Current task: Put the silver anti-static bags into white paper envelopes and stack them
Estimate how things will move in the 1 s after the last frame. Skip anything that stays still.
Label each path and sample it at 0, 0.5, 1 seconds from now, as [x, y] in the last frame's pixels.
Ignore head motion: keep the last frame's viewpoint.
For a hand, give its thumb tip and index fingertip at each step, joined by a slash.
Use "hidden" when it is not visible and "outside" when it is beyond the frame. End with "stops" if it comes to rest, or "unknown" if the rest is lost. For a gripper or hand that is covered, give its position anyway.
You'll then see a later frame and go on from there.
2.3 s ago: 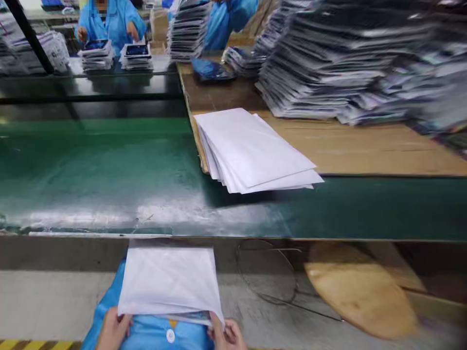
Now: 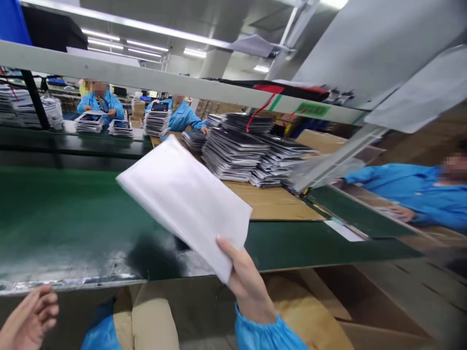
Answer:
white paper envelope: [186, 202] [201, 197] [201, 197]
right hand: [217, 232]/[212, 221] [229, 225]/[228, 223] [275, 237]/[271, 235]

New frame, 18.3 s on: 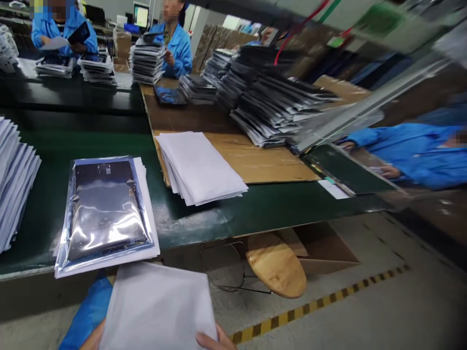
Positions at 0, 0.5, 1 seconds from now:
white paper envelope: [161, 311] [281, 212] [191, 162]
right hand: [205, 335]/[199, 321] [306, 245]/[300, 234] [219, 194]/[219, 189]

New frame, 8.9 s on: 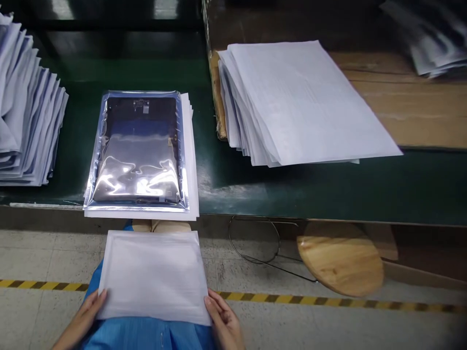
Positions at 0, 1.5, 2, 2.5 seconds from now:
white paper envelope: [153, 277] [377, 32] [296, 92] [296, 92]
right hand: [205, 299]/[201, 291] [392, 101]/[390, 92] [336, 179]/[378, 157] [169, 165]/[177, 176]

